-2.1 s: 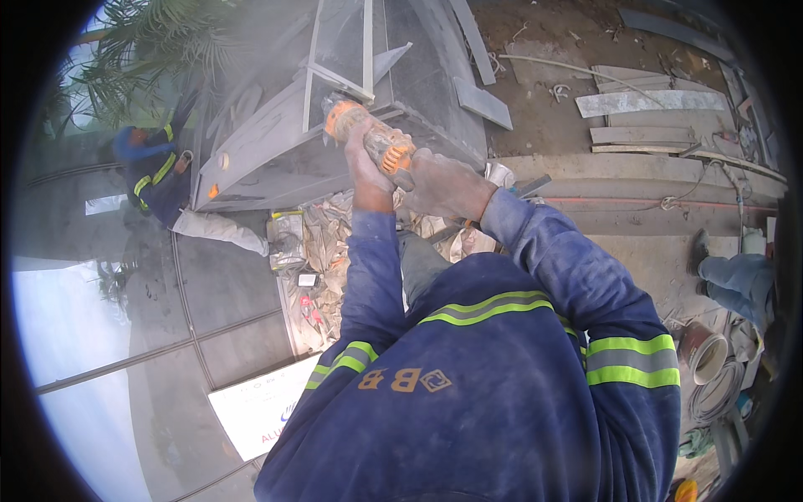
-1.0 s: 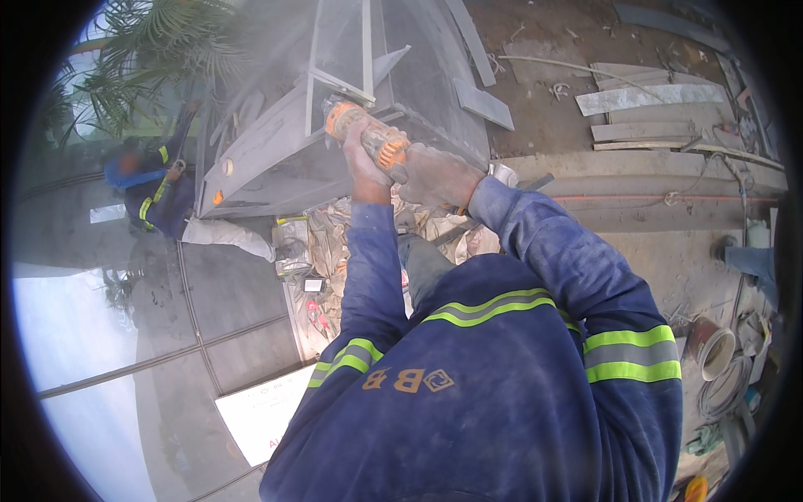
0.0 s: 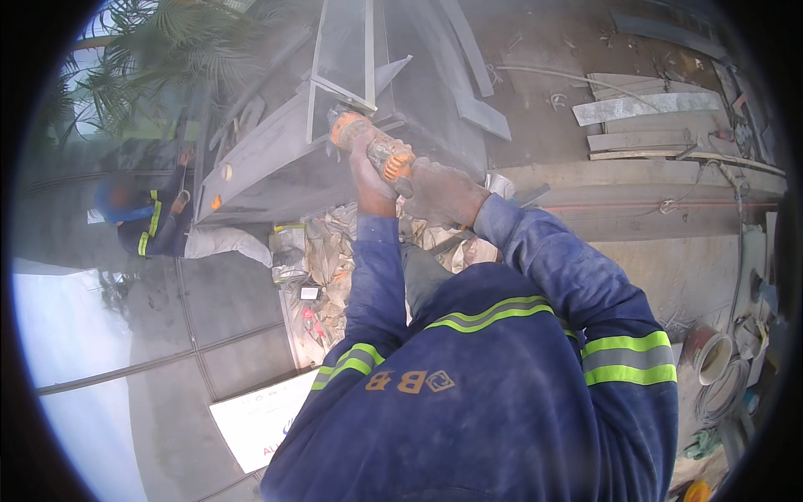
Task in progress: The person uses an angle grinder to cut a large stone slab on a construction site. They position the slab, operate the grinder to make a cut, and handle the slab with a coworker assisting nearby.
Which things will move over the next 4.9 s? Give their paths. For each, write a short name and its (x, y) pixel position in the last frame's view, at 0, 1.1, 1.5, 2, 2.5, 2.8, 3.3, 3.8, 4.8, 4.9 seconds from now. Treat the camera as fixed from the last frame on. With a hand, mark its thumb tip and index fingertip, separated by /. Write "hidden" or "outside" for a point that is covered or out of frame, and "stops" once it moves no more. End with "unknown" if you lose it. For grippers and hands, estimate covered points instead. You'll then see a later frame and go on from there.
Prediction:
orange angle grinder: (378, 148) (497, 103) (510, 112) (520, 106) (512, 122) (508, 132) (513, 115) (414, 134) (321, 111) (323, 112)
small triangular stone offcut: (325, 109) (325, 109) (323, 119) (297, 215) (375, 288) (365, 290) (317, 251) stops
left hand: (367, 132)/(379, 133) (356, 111)/(378, 116) (354, 113)/(359, 112) (329, 222)/(334, 216) (384, 273)/(388, 271) (369, 271)/(373, 266) (365, 215)/(383, 213) (359, 135)/(415, 103) (313, 97)/(325, 96) (315, 98)/(327, 96)
right hand: (407, 206)/(418, 178) (509, 177)/(511, 179) (519, 180)/(521, 184) (533, 173)/(535, 176) (523, 160)/(529, 165) (522, 168)/(528, 175) (511, 186)/(513, 191) (443, 217)/(453, 225) (352, 147)/(364, 131) (353, 146)/(363, 129)

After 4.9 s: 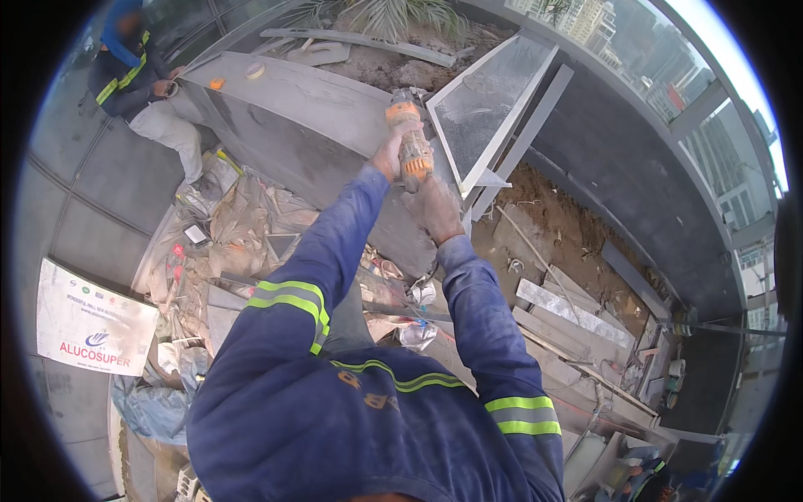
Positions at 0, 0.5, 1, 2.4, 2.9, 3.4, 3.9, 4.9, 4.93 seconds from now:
orange angle grinder: (410, 142) (417, 135) (418, 138) (420, 146) (419, 137) (420, 138) (423, 147) (434, 195) (434, 198)
left hand: (418, 124)/(419, 130) (422, 119)/(422, 123) (426, 121)/(423, 126) (428, 126)/(427, 132) (426, 121)/(423, 125) (428, 122)/(424, 125) (432, 128)/(428, 132) (441, 176)/(440, 177) (441, 178)/(441, 179)
right hand: (405, 196)/(423, 190) (406, 186)/(426, 181) (412, 189)/(427, 183) (420, 195)/(429, 191) (416, 188)/(425, 185) (418, 186)/(428, 181) (420, 196)/(431, 194) (430, 252)/(450, 250) (431, 255)/(451, 253)

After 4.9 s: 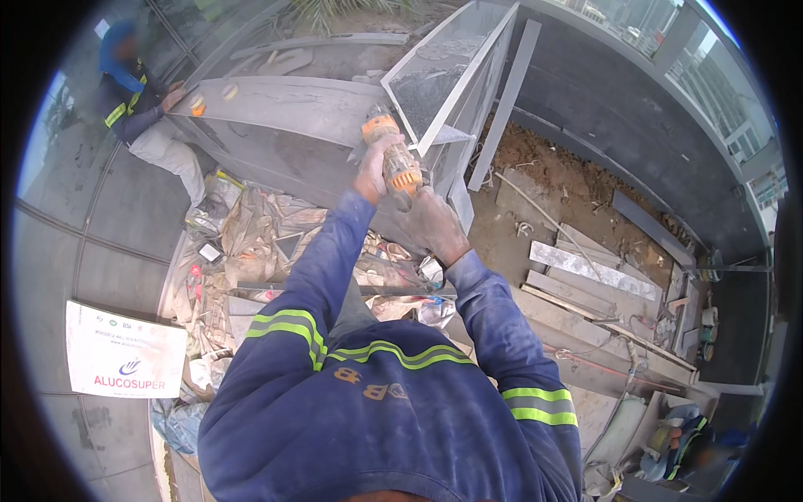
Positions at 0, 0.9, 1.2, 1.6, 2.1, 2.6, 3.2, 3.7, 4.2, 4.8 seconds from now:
orange angle grinder: (394, 154) (406, 176) (371, 201) (323, 231) (299, 224) (268, 103) (275, 98) (279, 98) (280, 100) (264, 97)
left hand: (399, 136)/(401, 138) (409, 158)/(412, 162) (368, 180)/(377, 180) (320, 216)/(329, 208) (303, 215)/(311, 211) (260, 92)/(270, 93) (254, 199)/(263, 201) (267, 265)/(275, 268) (271, 273)/(280, 277) (279, 253)/(285, 256)
right hand: (397, 206)/(421, 204) (409, 242)/(438, 233) (392, 269)/(396, 275) (369, 283)/(375, 287) (345, 267)/(357, 268) (297, 133)/(304, 133) (299, 116)/(304, 116) (301, 118)/(302, 102) (307, 121)/(309, 110) (257, 122)/(271, 113)

